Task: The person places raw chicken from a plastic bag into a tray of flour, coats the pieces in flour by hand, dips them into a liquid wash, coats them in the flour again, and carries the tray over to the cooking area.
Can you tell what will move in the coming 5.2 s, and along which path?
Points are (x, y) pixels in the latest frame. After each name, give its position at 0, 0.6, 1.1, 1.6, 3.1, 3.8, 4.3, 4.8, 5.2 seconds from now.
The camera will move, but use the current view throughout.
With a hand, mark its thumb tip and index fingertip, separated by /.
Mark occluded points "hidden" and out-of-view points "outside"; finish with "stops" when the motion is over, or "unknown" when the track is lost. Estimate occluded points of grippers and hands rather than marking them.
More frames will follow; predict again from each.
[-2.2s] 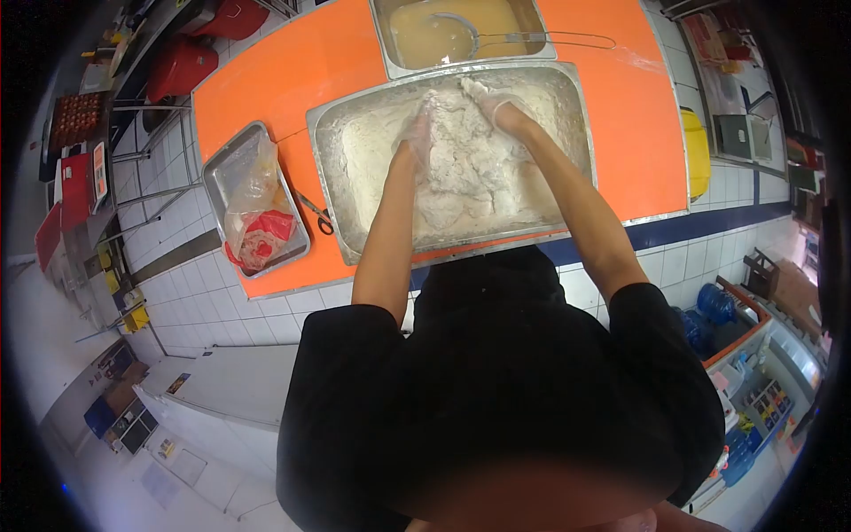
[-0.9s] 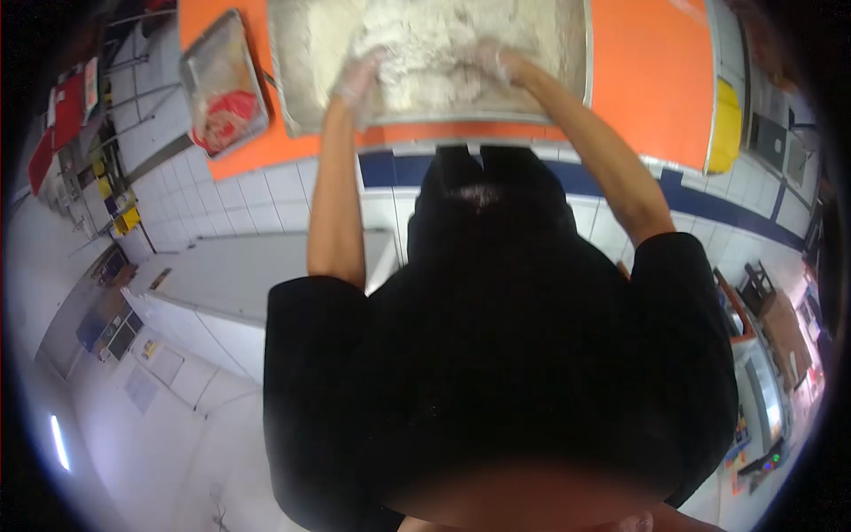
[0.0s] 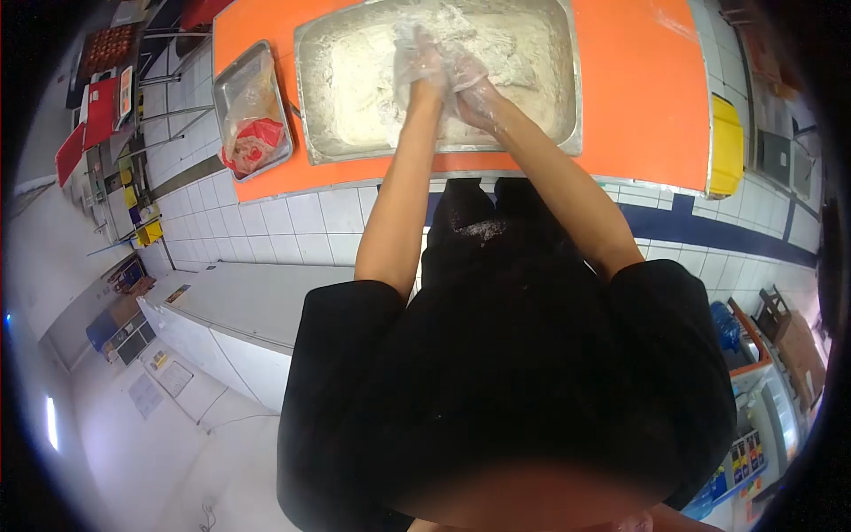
large steel tray of flour: (436, 76) (436, 76) (436, 76) (433, 72) (673, 128) (686, 123) (679, 110) (677, 82) (665, 81)
heap of flour-coated chicken pieces: (449, 80) (428, 83) (428, 83) (428, 83) (706, 146) (712, 129) (704, 118) (695, 76) (679, 72)
left hand: (415, 29)/(443, 34) (473, 39)/(456, 20) (454, 50)/(449, 26) (306, 90)/(295, 87) (637, 142)/(621, 133) (649, 186)/(634, 177) (668, 204)/(652, 202) (717, 170)/(704, 165) (697, 190)/(684, 199)
right hand: (444, 40)/(427, 43) (452, 15)/(435, 10) (398, 20)/(420, 15) (558, 54)/(587, 58) (749, 154)/(746, 153) (756, 101)/(749, 95) (726, 55)/(718, 53) (677, 5)/outside outside

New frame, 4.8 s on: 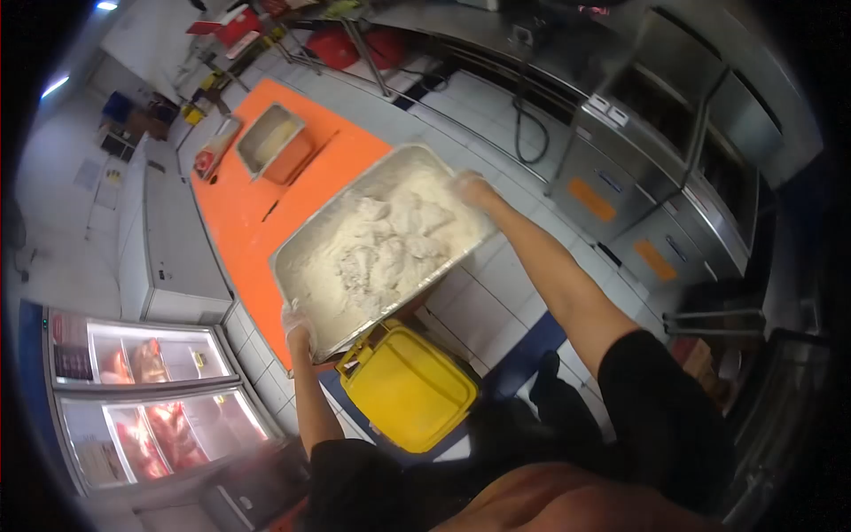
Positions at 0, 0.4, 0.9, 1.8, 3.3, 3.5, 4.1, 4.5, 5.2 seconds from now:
large steel tray of flour: (382, 250) (374, 245) (368, 228) (408, 61) (456, 27) stops
heap of flour-coated chicken pieces: (388, 243) (378, 233) (367, 199) (418, 37) (438, 3) outside (473, 1) stops
left hand: (302, 300)/(302, 294) (312, 327)/(306, 331) (336, 308)/(336, 316) (358, 91)/(358, 94) (424, 6)/(425, 6) outside outside outside outside
right hand: (459, 186)/(460, 182) (413, 168)/(421, 166) (381, 149)/(387, 150) (444, 22)/(448, 26) (445, 19)/(455, 17) (457, 15)/(465, 17) (470, 3)/(473, 10) (479, 6)/(479, 11) (514, 16)/(514, 19)

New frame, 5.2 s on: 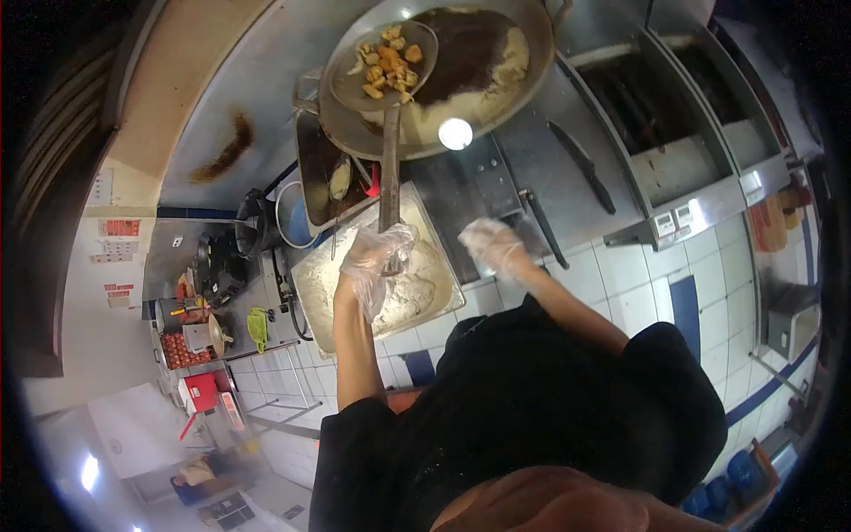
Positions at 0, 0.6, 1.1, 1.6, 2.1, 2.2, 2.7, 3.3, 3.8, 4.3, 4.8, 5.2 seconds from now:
long-handled metal skimmer: (392, 109) (395, 105) (401, 103) (410, 95) (430, 86) (432, 84) (429, 86) (412, 86) (412, 91) (383, 83) (336, 117) (261, 202)
left hand: (405, 236)/(404, 234) (403, 249)/(394, 233) (412, 251)/(404, 239) (424, 220)/(421, 216) (456, 181)/(458, 184) (462, 178)/(463, 182) (467, 184)/(467, 188) (438, 216)/(442, 222) (430, 220)/(428, 220) (391, 244)/(388, 242) (302, 286)/(311, 276) (250, 361)/(252, 336)
right hand: (465, 242)/(464, 241) (510, 223)/(515, 224) (516, 220)/(511, 226) (515, 218)/(510, 229) (515, 218)/(511, 227) (515, 217)/(511, 226) (514, 217)/(512, 226) (513, 218)/(511, 227) (514, 217)/(513, 228) (513, 219)/(511, 230) (511, 233)/(508, 240) (490, 270)/(485, 275)

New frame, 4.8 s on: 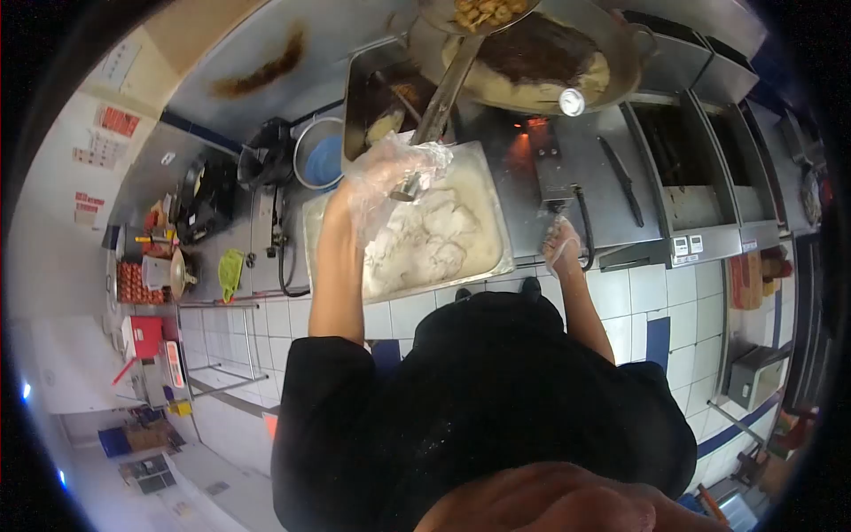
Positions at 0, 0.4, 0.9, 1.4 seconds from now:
long-handled metal skimmer: (468, 43) (308, 110) (316, 143) (359, 111)
left hand: (433, 159)/(435, 158) (279, 261)/(284, 234) (321, 235)/(325, 240) (369, 176)/(375, 181)
right hand: (562, 216)/(558, 222) (539, 244)/(533, 249) (520, 230)/(520, 231) (445, 229)/(451, 216)

